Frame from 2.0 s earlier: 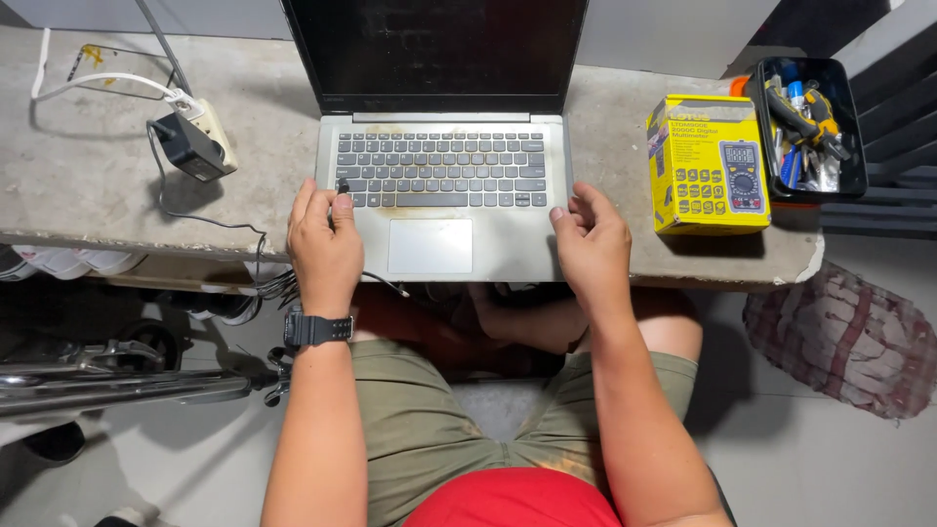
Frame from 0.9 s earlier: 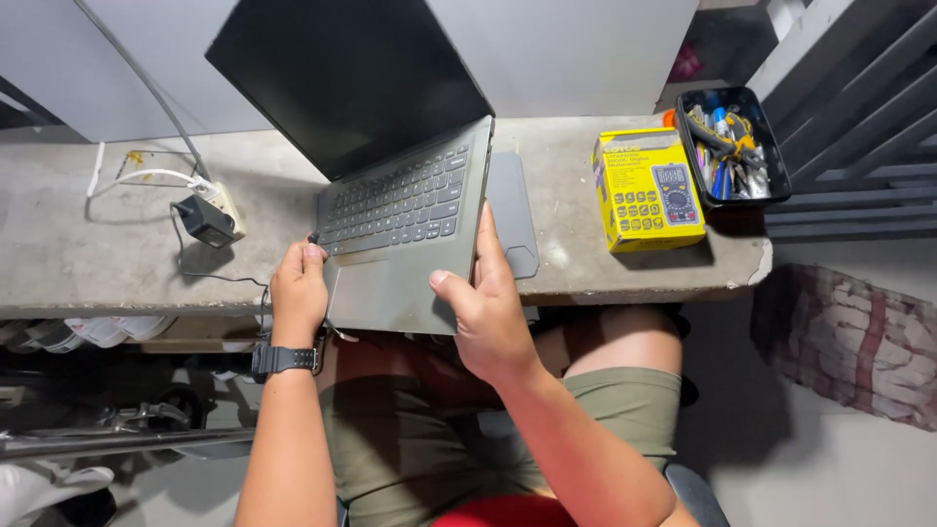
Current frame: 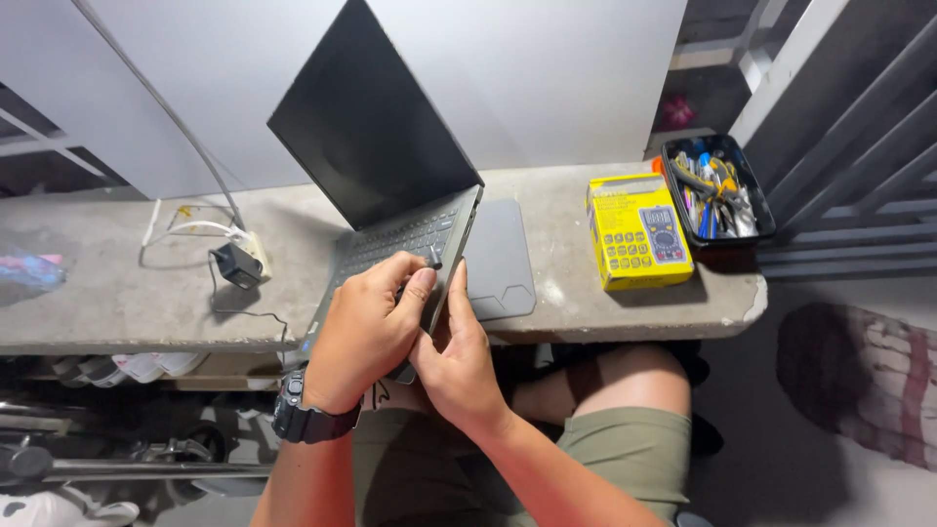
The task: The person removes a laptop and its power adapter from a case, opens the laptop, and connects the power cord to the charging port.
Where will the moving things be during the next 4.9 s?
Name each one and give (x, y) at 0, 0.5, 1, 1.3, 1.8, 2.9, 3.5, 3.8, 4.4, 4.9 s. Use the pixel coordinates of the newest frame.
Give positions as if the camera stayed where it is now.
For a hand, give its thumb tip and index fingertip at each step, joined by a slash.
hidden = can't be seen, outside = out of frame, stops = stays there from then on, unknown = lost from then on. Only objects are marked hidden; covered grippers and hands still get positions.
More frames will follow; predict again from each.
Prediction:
silver laptop: (410, 220) (410, 220) (419, 234) (422, 235) (392, 217) (381, 218) stops
black power cord with plug: (433, 259) (434, 273) (465, 301) (505, 299) (477, 315) (429, 204) (428, 209) stops
left hand: (429, 272)/(435, 280) (427, 278)/(435, 285) (451, 340)/(465, 305) (409, 373)/(449, 330) (363, 344)/(369, 306) (328, 330)/(319, 303) (328, 332)/(316, 304) (329, 332)/(317, 304) (330, 333)/(320, 307) (332, 335)/(324, 309)
right hand: (419, 337)/(464, 261) (426, 321)/(461, 265) (475, 308)/(473, 306) (514, 302)/(505, 298) (484, 314)/(474, 306) (437, 212)/(433, 192) stops

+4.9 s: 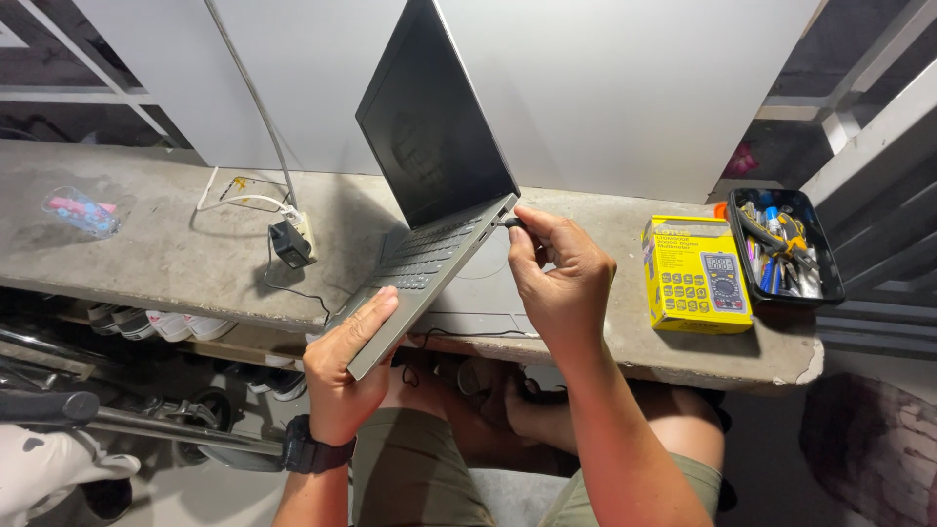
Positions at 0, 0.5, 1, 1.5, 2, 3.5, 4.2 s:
silver laptop: (448, 222) (449, 222) (449, 223) (450, 222) (450, 237) (499, 254) (499, 250)
black power cord with plug: (512, 222) (507, 221) (505, 224) (505, 225) (532, 273) (618, 324) (591, 397)
left hand: (393, 328)/(393, 302) (392, 330)/(393, 304) (391, 331)/(395, 304) (386, 334)/(399, 307) (373, 347)/(371, 321) (551, 372)/(575, 335) (564, 372)/(575, 336)
right hand: (519, 230)/(518, 210) (516, 229)/(509, 212) (513, 232)/(507, 214) (515, 231)/(505, 217) (536, 280)/(524, 236) (595, 318)/(597, 305) (574, 407)/(559, 383)

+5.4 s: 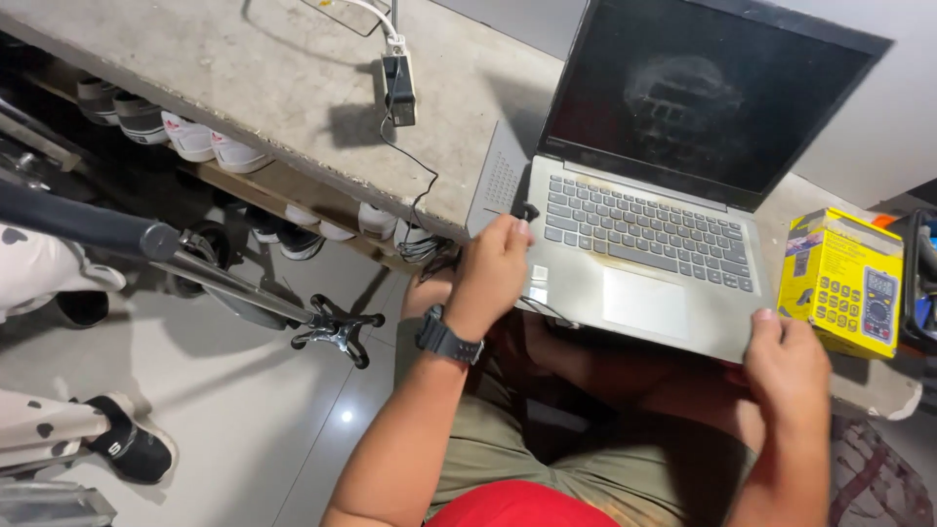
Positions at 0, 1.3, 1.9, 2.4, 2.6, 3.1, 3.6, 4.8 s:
silver laptop: (650, 196) (664, 199) (635, 225) (635, 221) (635, 223) (630, 223) (627, 224) (637, 224)
black power cord with plug: (527, 214) (563, 259) (451, 237) (481, 249) (484, 229) (497, 223) (502, 219) (505, 219)
left hand: (520, 226)/(527, 247) (561, 270)/(564, 301) (447, 241)/(449, 233) (483, 256)/(481, 250) (480, 240)/(478, 242) (494, 231)/(494, 228) (498, 233)/(496, 240) (526, 316)/(532, 301)
right hand: (767, 309)/(765, 333) (771, 300)/(759, 312) (760, 296)/(765, 335) (761, 297)/(764, 338) (762, 298)/(763, 337) (756, 298)/(756, 332) stops

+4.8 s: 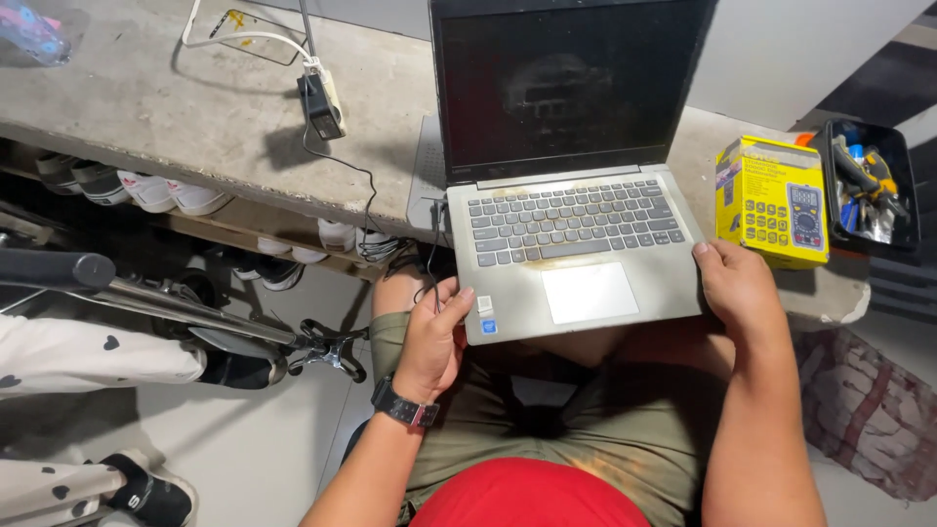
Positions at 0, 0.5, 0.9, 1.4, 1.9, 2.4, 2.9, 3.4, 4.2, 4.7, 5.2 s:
silver laptop: (562, 187) (563, 194) (570, 204) (566, 203) (560, 208) (568, 201) (572, 200) (574, 197) (567, 195) stops
left hand: (470, 292)/(477, 278) (437, 254)/(450, 256) (438, 246)/(446, 255) (439, 243)/(449, 251) (431, 240)/(448, 244) (437, 240)/(447, 244) (441, 258)/(443, 267) (439, 259)/(444, 265) (439, 265)/(452, 268) (433, 256)/(448, 246) (431, 246)/(444, 235)
right hand: (702, 246)/(695, 265) (703, 242)/(703, 261) (721, 248)/(739, 227) (554, 297)/(552, 297) (537, 352)/(536, 363) (558, 358)/(569, 319) (750, 306)/(740, 277) (762, 307)/(736, 276) (556, 440)/(529, 408) (726, 312)/(725, 295) (732, 286)/(735, 279)

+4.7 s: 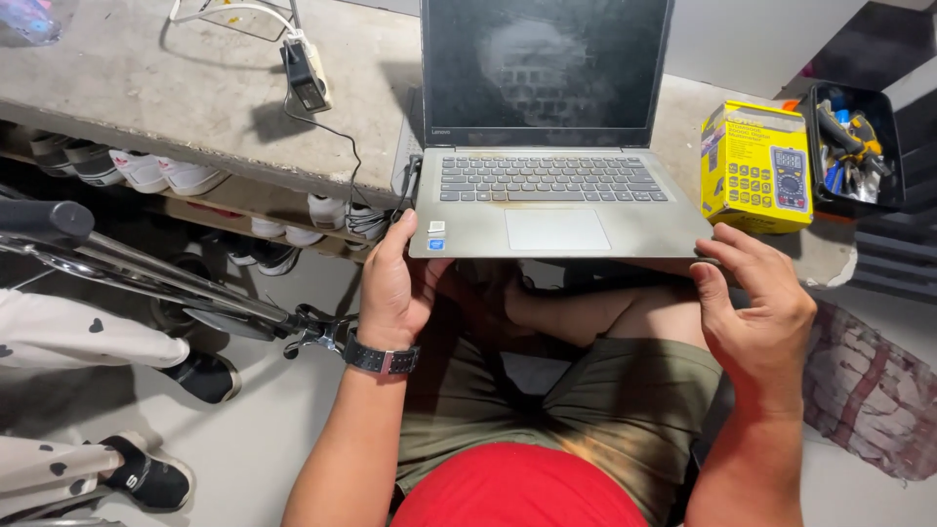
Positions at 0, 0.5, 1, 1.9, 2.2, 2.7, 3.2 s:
silver laptop: (540, 154) (542, 152) (539, 162) (538, 162) (541, 159) (556, 159) (556, 165)
left hand: (413, 214)/(429, 206) (411, 203)/(425, 194) (423, 255)/(427, 238) (420, 250)/(423, 249) (418, 236)/(425, 237) (421, 219)/(418, 228) (392, 222)/(401, 209)
right hand: (701, 261)/(700, 244) (708, 236)/(710, 228) (670, 271)/(668, 280) (675, 266)/(673, 267) (721, 252)/(696, 242) (739, 241)/(712, 225) (667, 258)/(665, 205)

